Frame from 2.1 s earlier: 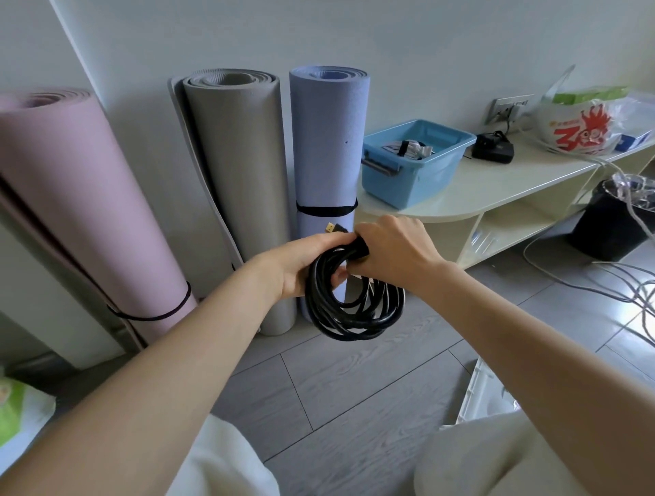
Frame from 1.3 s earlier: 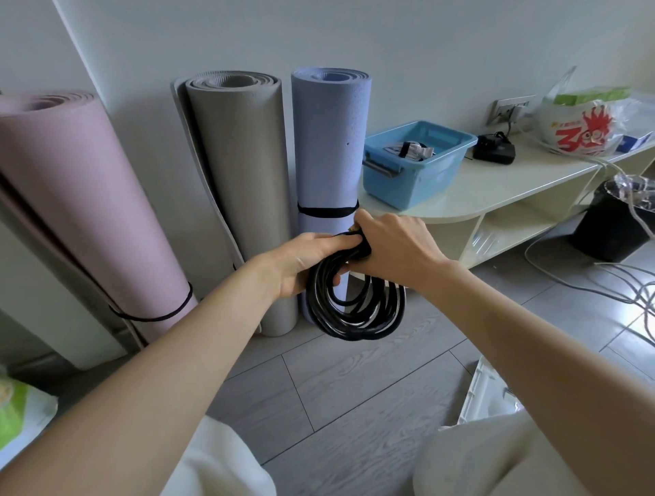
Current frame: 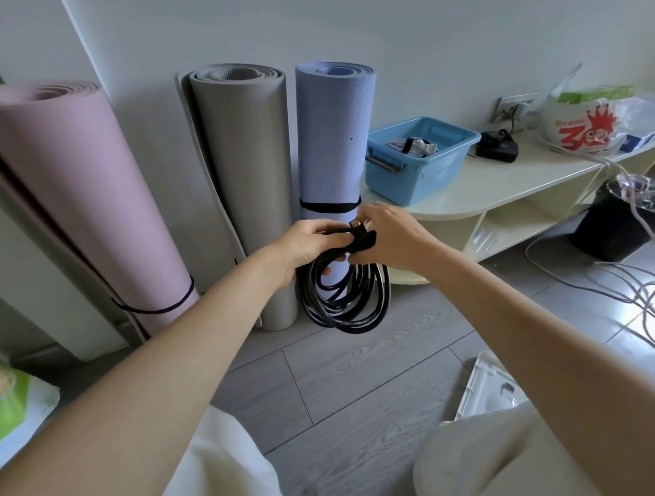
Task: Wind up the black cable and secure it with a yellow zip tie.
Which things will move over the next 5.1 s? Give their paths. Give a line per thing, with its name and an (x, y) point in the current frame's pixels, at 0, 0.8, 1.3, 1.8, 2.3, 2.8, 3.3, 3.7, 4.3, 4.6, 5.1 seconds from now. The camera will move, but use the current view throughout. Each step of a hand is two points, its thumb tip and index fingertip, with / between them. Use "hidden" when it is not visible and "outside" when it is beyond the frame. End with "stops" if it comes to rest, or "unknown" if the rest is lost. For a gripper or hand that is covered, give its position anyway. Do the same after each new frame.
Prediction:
coiled black cable: (346, 283) (353, 261) (350, 279) (343, 275) (345, 289) (350, 287) (362, 270) (364, 266) (360, 264) (368, 243) (349, 253)
yellow cable tie: hidden (347, 204) (344, 224) (341, 245) (365, 246) (365, 243) (367, 221) (371, 214) (378, 215) (377, 190) (357, 219)
left hand: (354, 237)/(355, 231) (350, 214)/(353, 196) (351, 234)/(358, 220) (324, 234)/(333, 226) (352, 246)/(356, 242) (360, 232)/(366, 231) (370, 231)/(367, 217) (375, 232)/(374, 213) (385, 234)/(374, 197) (386, 211)/(369, 171) (361, 229)/(351, 199)
right hand: (344, 257)/(355, 229) (339, 233)/(341, 199) (336, 255)/(343, 212) (348, 237)/(356, 235) (361, 238)/(375, 229) (365, 226)/(375, 231) (369, 226)/(363, 226) (362, 227)/(358, 233) (369, 231)/(358, 229) (370, 212)/(370, 209) (345, 199)/(341, 222)

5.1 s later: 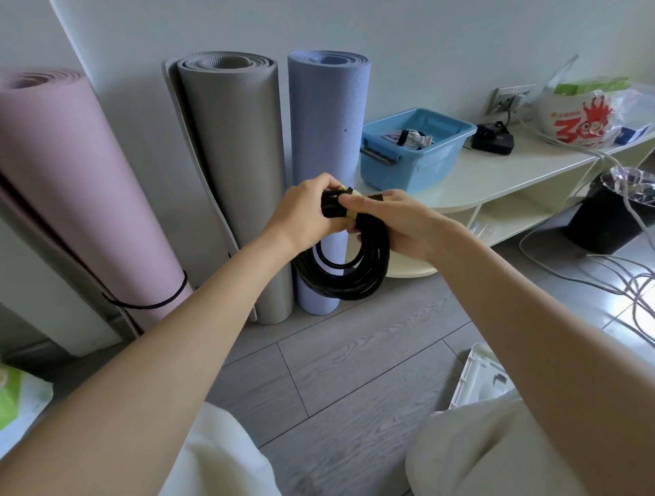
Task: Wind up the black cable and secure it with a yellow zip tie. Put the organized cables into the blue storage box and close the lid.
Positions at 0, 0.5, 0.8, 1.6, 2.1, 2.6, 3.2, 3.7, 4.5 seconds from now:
coiled black cable: (343, 248) (394, 181) (444, 83) (421, 137) (435, 118) (459, 105) (438, 124) (424, 135) hidden
yellow cable tie: (351, 213) (408, 162) (465, 83) hidden hidden hidden hidden hidden hidden
left hand: (355, 222)/(345, 193) (399, 158)/(377, 138) (422, 64)/(418, 71) (407, 113)/(392, 122) (415, 105)/(413, 108) (417, 110)/(427, 121) (421, 120)/(420, 124) (409, 117)/(403, 120) (481, 289)/(477, 292)
right hand: (339, 193)/(335, 216) (402, 140)/(404, 151) (464, 62)/(459, 83) (432, 125)/(439, 125) (458, 107)/(452, 113) (492, 123)/(477, 129) (446, 112)/(443, 97) (422, 122)/(416, 122) (489, 295)/(480, 299)

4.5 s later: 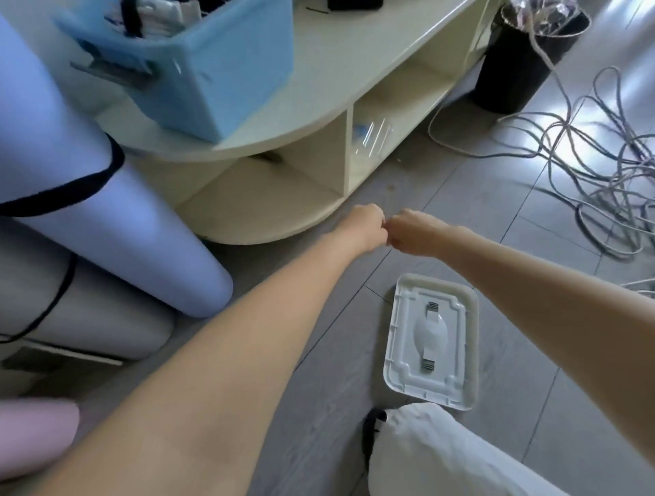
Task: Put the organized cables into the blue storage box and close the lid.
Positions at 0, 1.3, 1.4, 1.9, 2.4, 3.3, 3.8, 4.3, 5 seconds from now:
translucent white box lid: (431, 341) hidden hidden outside outside outside outside outside outside
blue storage box: (194, 56) (194, 56) (194, 56) (194, 56) (194, 56) (225, 67) (229, 72) (231, 69) (218, 58)
left hand: (379, 235)/(377, 237) outside outside (205, 21)/outside (207, 23)/outside (258, 35)/outside (261, 33)/outside (255, 36)/outside outside/(91, 16)
right hand: (393, 233)/(385, 239) outside outside outside outside outside outside outside outside

